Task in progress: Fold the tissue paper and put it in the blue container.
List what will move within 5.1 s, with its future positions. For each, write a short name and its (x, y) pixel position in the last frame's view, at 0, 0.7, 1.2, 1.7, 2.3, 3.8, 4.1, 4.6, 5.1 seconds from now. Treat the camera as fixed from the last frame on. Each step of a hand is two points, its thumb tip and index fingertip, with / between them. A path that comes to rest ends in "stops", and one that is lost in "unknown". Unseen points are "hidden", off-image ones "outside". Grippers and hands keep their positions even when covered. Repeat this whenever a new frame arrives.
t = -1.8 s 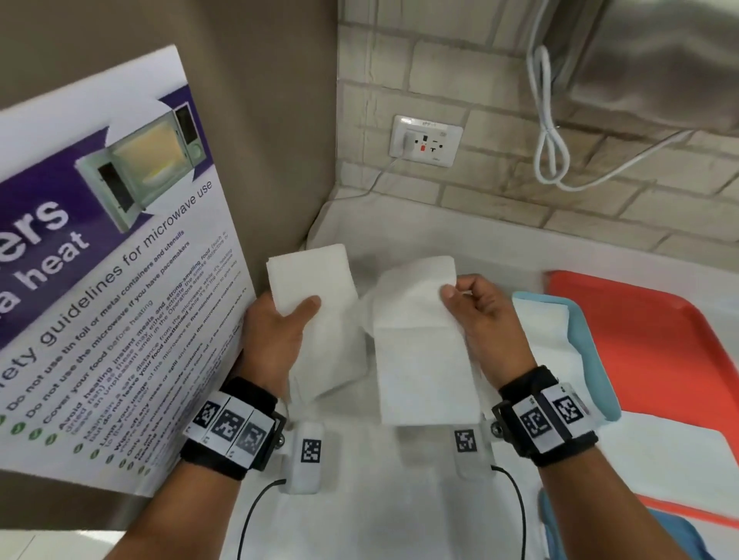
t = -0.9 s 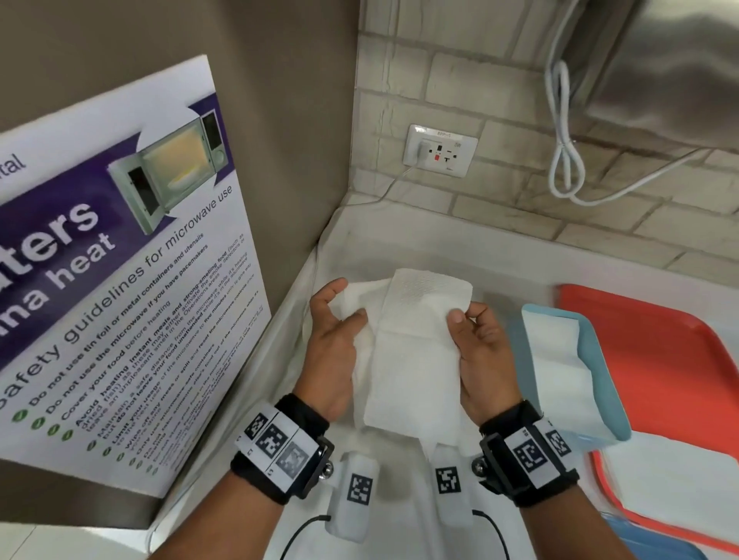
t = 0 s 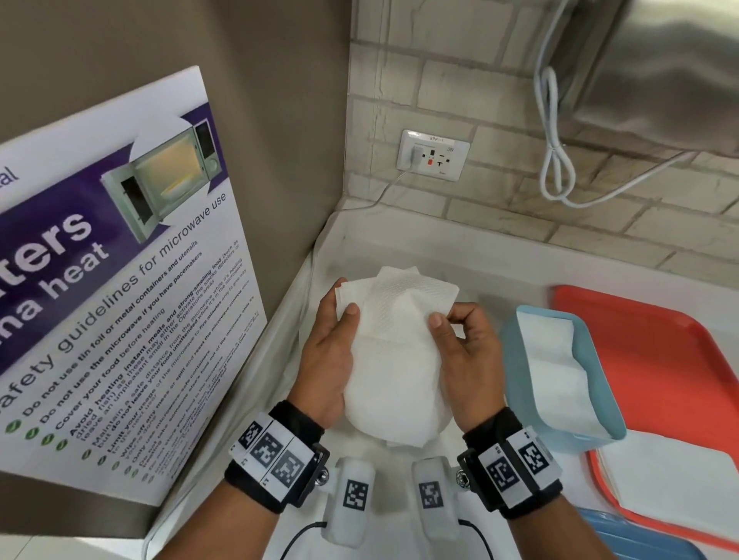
stack of folded white tissues: (393, 356) (347, 319) (392, 357) (394, 360) (368, 307) (453, 344) (560, 342) (556, 368) (557, 360)
white tissue sheet: (397, 356) (439, 311) (393, 361) (394, 360) hidden hidden hidden hidden hidden
left hand: (354, 306)/(349, 278) (329, 293)/(323, 266) (375, 307)/(358, 259) (370, 301)/(360, 268) (355, 273)/(354, 258) (429, 322)/(426, 293) (543, 288)/(533, 256) (541, 327)/(541, 305) (556, 364)/(552, 360)
right hand: (435, 315)/(437, 318) (479, 313)/(481, 319) (431, 308)/(433, 318) (428, 312)/(441, 336) (407, 338)/(410, 325) (491, 379)/(496, 367) (581, 391)/(601, 361) (581, 405)/(581, 401) (568, 391)/(558, 379)

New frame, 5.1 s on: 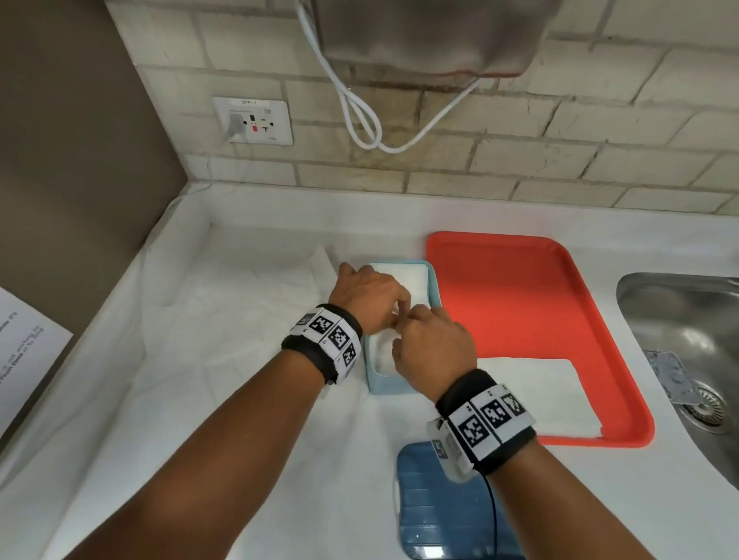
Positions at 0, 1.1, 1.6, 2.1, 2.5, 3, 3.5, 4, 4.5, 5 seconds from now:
stack of folded white tissues: (398, 309) (349, 323) stops
stack of folded white tissues: hidden hidden (184, 422) (94, 356) (96, 349) (176, 368) (188, 372) (195, 377) (180, 361) (139, 324)
white tissue sheet: hidden hidden hidden (220, 474) (227, 462) (202, 381) (191, 366) (191, 380) hidden hidden
left hand: (402, 313)/(402, 309) (186, 398)/(165, 381) (177, 385)/(168, 381) (83, 325)/(35, 312) (91, 335)/(75, 322) (155, 350)/(168, 336) (164, 339)/(188, 339) (128, 316)/(189, 316) (155, 320)/(158, 305) (115, 307)/(120, 299)
right hand: (402, 338)/(401, 327) (270, 430)/(276, 434) (227, 435)/(237, 419) (211, 457)/(260, 411) (242, 432)/(253, 427) (237, 348)/(243, 348) (238, 369)/(238, 369) (229, 376)/(228, 379) (226, 388)/(241, 367) (259, 345)/(269, 343)

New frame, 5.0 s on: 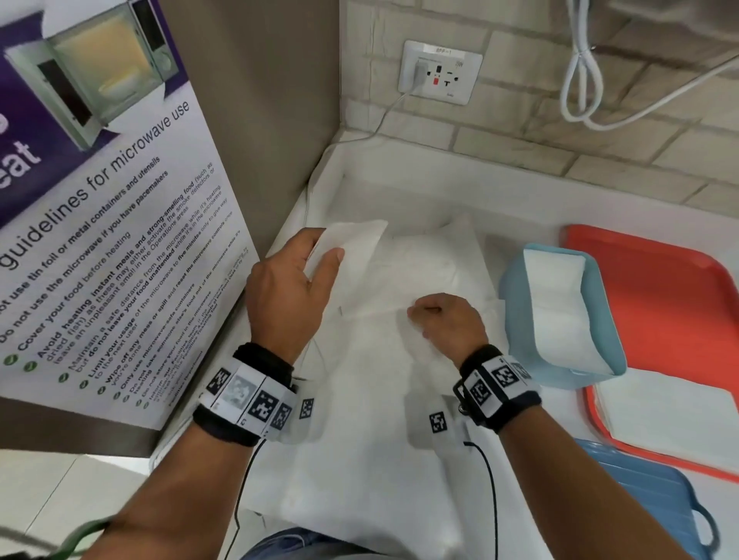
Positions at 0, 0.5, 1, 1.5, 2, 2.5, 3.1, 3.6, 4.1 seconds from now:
stack of folded white tissues: (346, 263) (334, 284) (328, 289) (327, 293) (356, 262) (357, 260) (360, 273) (386, 267) (382, 278)
white tissue sheet: hidden hidden hidden (374, 254) (420, 238) (405, 280) (400, 253) (389, 255) hidden
left hand: (335, 243)/(328, 236) (324, 259)/(318, 255) (317, 274)/(296, 249) (312, 277)/(294, 239) (334, 248)/(335, 208) (340, 246)/(369, 240) (376, 220)/(362, 248) (365, 215)/(353, 212) (351, 225)/(334, 214)
right hand: (409, 306)/(412, 305) (395, 285)/(403, 298) (358, 264)/(385, 254) (388, 237)/(392, 239) (422, 251)/(447, 246) (414, 257)/(437, 254) (416, 254)/(421, 238) (388, 267)/(390, 245) (396, 244)/(398, 246)

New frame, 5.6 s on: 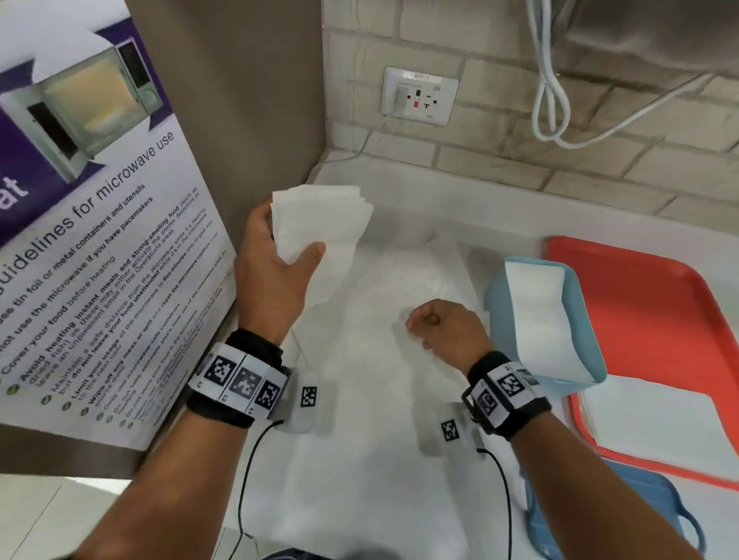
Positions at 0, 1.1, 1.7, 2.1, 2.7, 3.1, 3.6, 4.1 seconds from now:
stack of folded white tissues: (321, 237) (313, 283) (356, 304) (353, 287) (333, 265) (344, 271) (375, 301) (382, 302)
white tissue sheet: hidden (399, 307) (388, 302) (382, 324) (430, 315) (420, 270) (381, 306) (382, 308)
left hand: (320, 242)/(281, 205) (305, 261)/(267, 208) (311, 222)/(359, 245) (334, 238)/(341, 235) (316, 218)/(311, 208) (353, 226)/(311, 199) (348, 243)/(359, 231) (374, 240)/(359, 226)
right hand: (407, 321)/(411, 323) (409, 278)/(405, 285) (406, 279)/(404, 277) (396, 302)/(388, 298) (443, 305)/(435, 299) (437, 265)/(426, 245) (385, 274)/(388, 290) (383, 285)/(394, 291)

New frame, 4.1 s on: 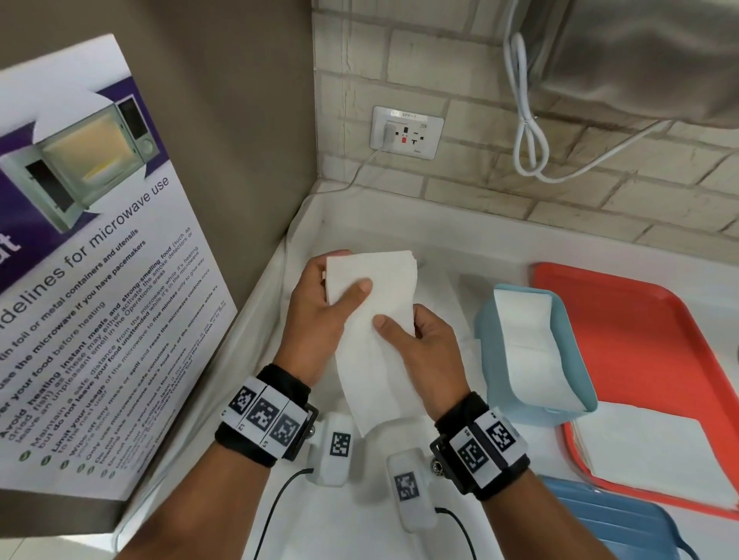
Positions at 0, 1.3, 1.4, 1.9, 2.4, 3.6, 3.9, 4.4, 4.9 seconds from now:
stack of folded white tissues: (374, 335) (319, 303) (318, 305) (313, 311) (324, 313) (359, 329) (360, 316) (367, 336) (314, 269)
white tissue sheet: hidden hidden hidden (407, 337) (423, 347) (362, 332) hidden hidden hidden
left hand: (365, 274)/(350, 259) (325, 275)/(311, 257) (322, 279)/(305, 261) (298, 274)/(291, 264) (314, 278)/(274, 247) (345, 270)/(329, 262) (366, 284)/(338, 265) (357, 291)/(358, 280) (308, 265)/(298, 257)
right hand: (374, 317)/(385, 323) (423, 332)/(432, 322) (408, 348)/(429, 334) (405, 339)/(420, 333) (434, 325)/(428, 319) (393, 335)/(395, 326) (369, 334)/(392, 296) (376, 314)/(381, 313) (398, 348)/(399, 350)

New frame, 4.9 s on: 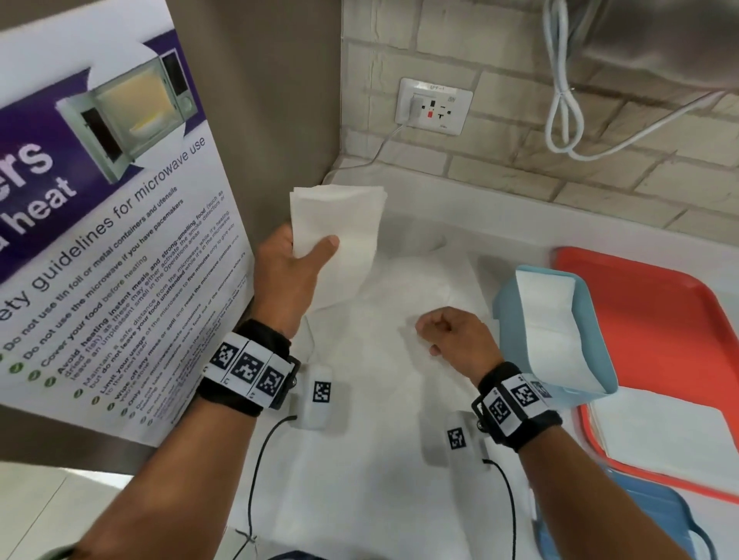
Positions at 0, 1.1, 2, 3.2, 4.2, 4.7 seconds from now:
stack of folded white tissues: (338, 240) (315, 254) (374, 294) (366, 288) (423, 310) (557, 317)
white tissue sheet: (387, 323) (370, 313) (380, 293) hidden hidden hidden
left hand: (332, 236)/(323, 228) (304, 239)/(296, 230) (346, 255)/(350, 257) (348, 255)/(341, 239) (390, 292)/(393, 274) (544, 264)/(529, 244)
right hand: (417, 324)/(418, 327) (372, 308)/(380, 304) (399, 299)/(399, 270) (409, 328)/(411, 315) (454, 336)/(460, 322) (582, 351)/(592, 317)

